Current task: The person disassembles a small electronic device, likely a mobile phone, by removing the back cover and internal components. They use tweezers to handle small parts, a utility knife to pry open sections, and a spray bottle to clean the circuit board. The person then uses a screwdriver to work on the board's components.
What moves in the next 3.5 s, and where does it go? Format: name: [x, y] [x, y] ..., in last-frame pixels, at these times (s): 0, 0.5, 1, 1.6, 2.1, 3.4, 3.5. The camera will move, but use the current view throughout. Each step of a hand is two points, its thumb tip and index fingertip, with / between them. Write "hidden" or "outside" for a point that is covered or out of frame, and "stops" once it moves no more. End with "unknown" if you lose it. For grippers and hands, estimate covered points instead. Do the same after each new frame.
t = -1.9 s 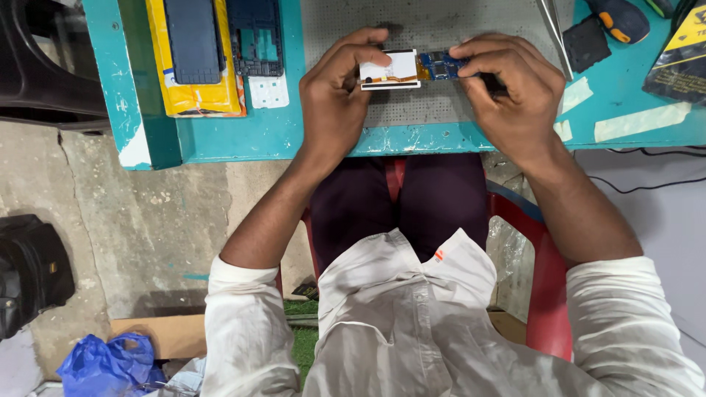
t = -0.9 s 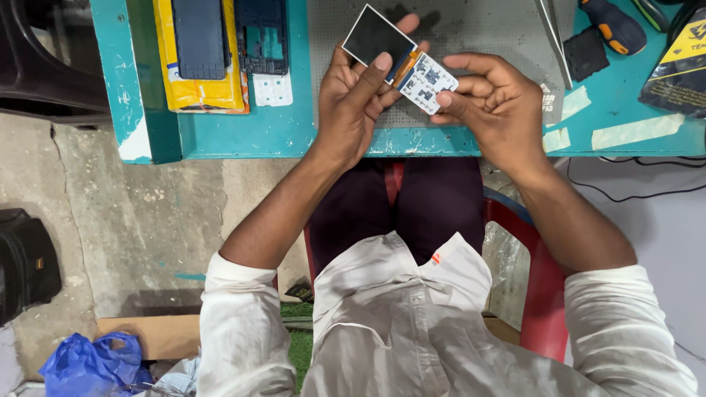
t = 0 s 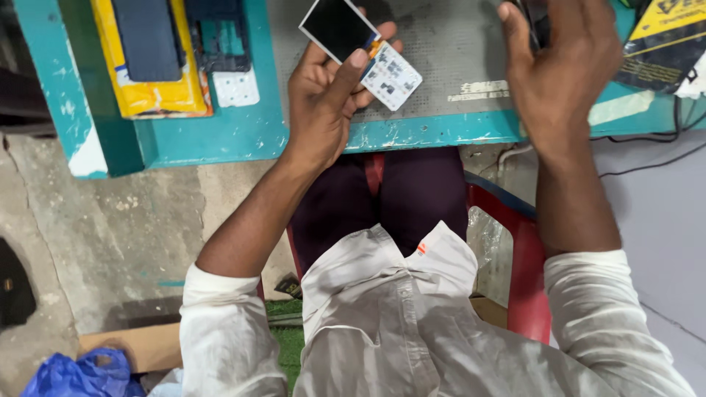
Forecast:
black and yellow packet: [663, 46] [663, 46] [663, 46] [658, 51] [603, 101] hidden hidden
long metal tweezers: [527, 20] [520, 3] outside [546, 9] stops
left hand: [360, 56]/[359, 15] [370, 50]/[372, 14] stops
right hand: [509, 20]/[530, 6] [507, 30]/[511, 17] [520, 34]/[509, 22] outside [660, 99]/[659, 98] unknown

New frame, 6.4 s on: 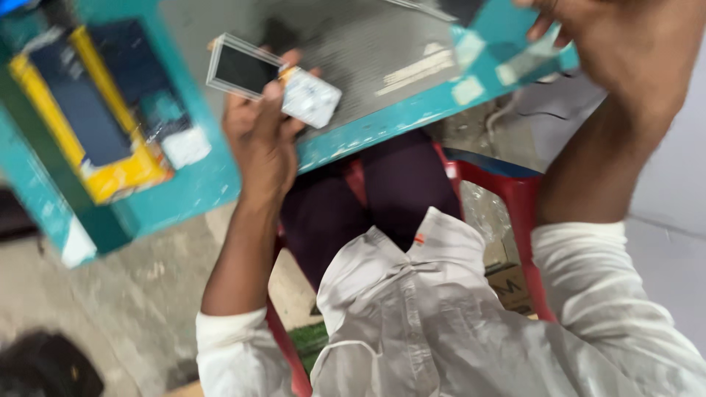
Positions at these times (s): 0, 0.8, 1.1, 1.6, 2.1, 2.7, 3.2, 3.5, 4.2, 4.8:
phone circuit board with attached screen: [275, 81] [284, 90] [288, 90] [290, 91] stops
steel scalpel blade: hidden [340, 136] [338, 126] [339, 125] [340, 123] [338, 119] [335, 119] [339, 115] [341, 113] [342, 109]
left hand: [274, 85]/[268, 57] [272, 94]/[272, 71] [272, 93]/[275, 73] [276, 93]/[276, 74] [277, 94]/[287, 87] [277, 96]/[289, 109] [280, 95]/[287, 100] [280, 96]/[283, 93] [281, 96]/[286, 96] [274, 96]/[280, 97]

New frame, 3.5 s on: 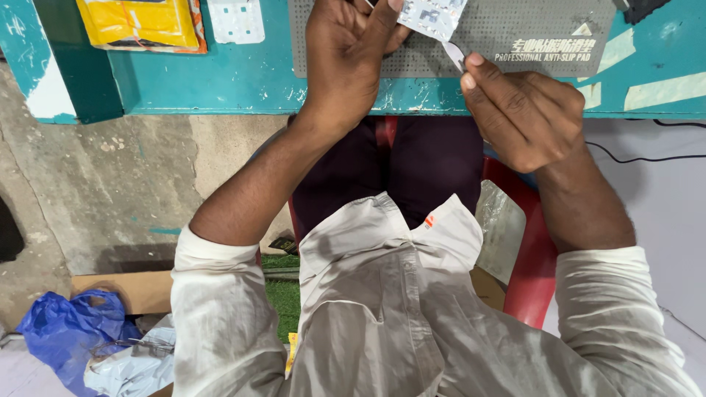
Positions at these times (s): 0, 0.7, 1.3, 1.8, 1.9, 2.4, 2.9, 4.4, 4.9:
phone circuit board with attached screen: [417, 6] [416, 6] [416, 2] [398, 0] [399, 1] [401, 4] [401, 6] [400, 8] [410, 8]
steel scalpel blade: [456, 55] [458, 53] [465, 49] [476, 40] [480, 35] [476, 38] stops
left hand: outside outside/[399, 4] outside/[393, 0] outside outside/[395, 2] [390, 3]/outside [390, 4]/outside [386, 3]/outside [397, 9]/outside
right hand: [474, 70]/[470, 73] [473, 67]/[471, 71] [479, 54]/[488, 63] [504, 47]/[500, 44] [505, 44]/[502, 42] [501, 42]/[498, 43] stops

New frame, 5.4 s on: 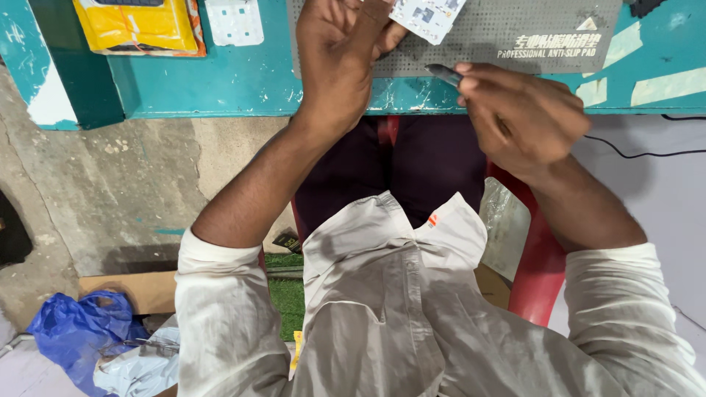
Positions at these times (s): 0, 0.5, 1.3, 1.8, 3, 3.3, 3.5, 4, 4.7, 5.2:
phone circuit board with attached screen: [413, 6] [422, 11] [426, 15] [426, 15] [425, 19] [426, 19] [427, 19] [428, 19] stops
white keypad dome sticker sheet: [428, 14] [436, 19] [438, 23] [438, 22] [437, 26] [437, 26] [437, 25] [439, 26] [443, 27] [448, 37]
steel scalpel blade: [445, 75] [464, 59] [455, 69] [457, 65] [455, 65] [455, 65] [454, 63] [452, 62] [457, 60] [466, 57]
left hand: outside/[395, 23] outside [406, 6]/[402, 9] [403, 6]/[404, 7] [408, 3]/[405, 26] [410, 4]/[405, 34] [409, 4]/[397, 45] [412, 5]/[406, 37] [413, 8]/[413, 34] [424, 18]/[420, 38]
right hand: [471, 75]/[476, 74] [482, 68]/[475, 74] [475, 76]/[470, 83] [475, 75]/[468, 77] [481, 76]/[465, 79] [479, 77]/[464, 78] [479, 74]/[461, 77] [476, 75]/[461, 76] [473, 70]/[468, 69] [484, 64]/[478, 65]

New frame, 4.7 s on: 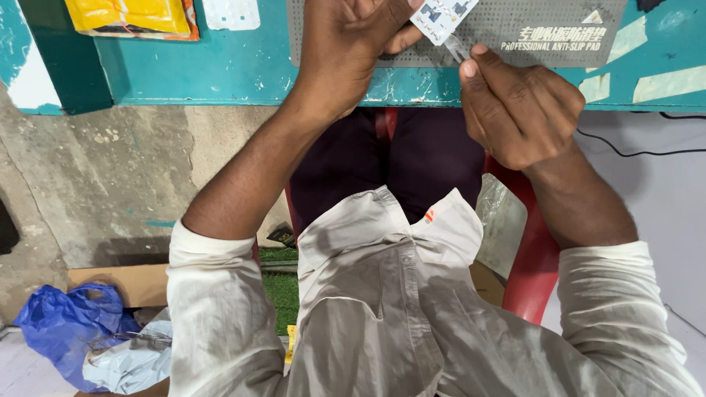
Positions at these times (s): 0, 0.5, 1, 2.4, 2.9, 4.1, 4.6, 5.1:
phone circuit board with attached screen: [432, 7] [431, 11] [430, 9] [420, 2] [417, 0] outside outside outside
white keypad dome sticker sheet: [443, 15] [448, 25] [444, 21] [441, 17] [438, 10] outside outside outside
steel scalpel blade: [457, 50] [467, 46] [460, 49] [466, 44] [461, 48] outside hidden hidden
left hand: outside/[412, 22] [423, 5]/[419, 27] outside/[415, 27] [436, 54]/outside [436, 37]/outside [430, 27]/outside [432, 24]/outside [441, 25]/outside
right hand: [473, 60]/[468, 59] [485, 54]/[479, 54] [477, 56]/[473, 58] [476, 48]/[479, 58] [476, 50]/[476, 58] outside unknown

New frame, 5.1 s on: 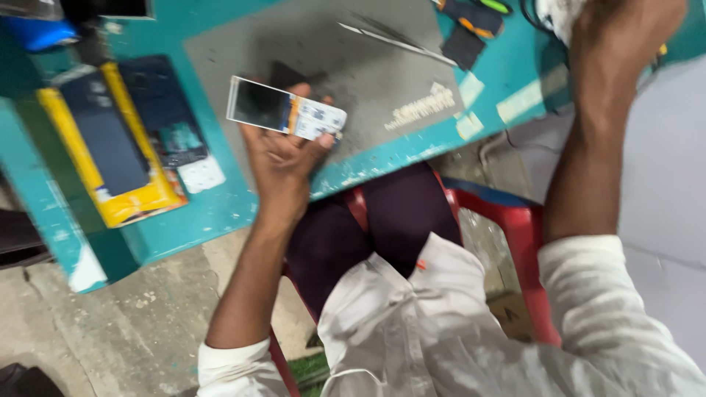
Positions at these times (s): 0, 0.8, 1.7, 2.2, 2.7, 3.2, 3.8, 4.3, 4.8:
phone circuit board with attached screen: [287, 111] [296, 124] [299, 131] stops
white keypad dome sticker sheet: [321, 120] [325, 130] [325, 139] [328, 140] [329, 143] [330, 142] [328, 142] [345, 126] [355, 109]
left hand: [333, 139]/[267, 86] [338, 151]/[279, 101] [337, 154]/[281, 103] [341, 154]/[282, 99] [348, 164]/[296, 106] [349, 162]/[302, 109] [348, 163]/[289, 99] [346, 160]/[280, 98] [347, 162]/[282, 100]
right hand: outside/[612, 6] [456, 81]/[462, 61] [352, 166]/[339, 156] [354, 156]/[345, 150] [360, 149]/[346, 151] [364, 140]/[350, 147] [357, 135]/[351, 140] [360, 123]/[365, 120] [371, 101]/[372, 102]

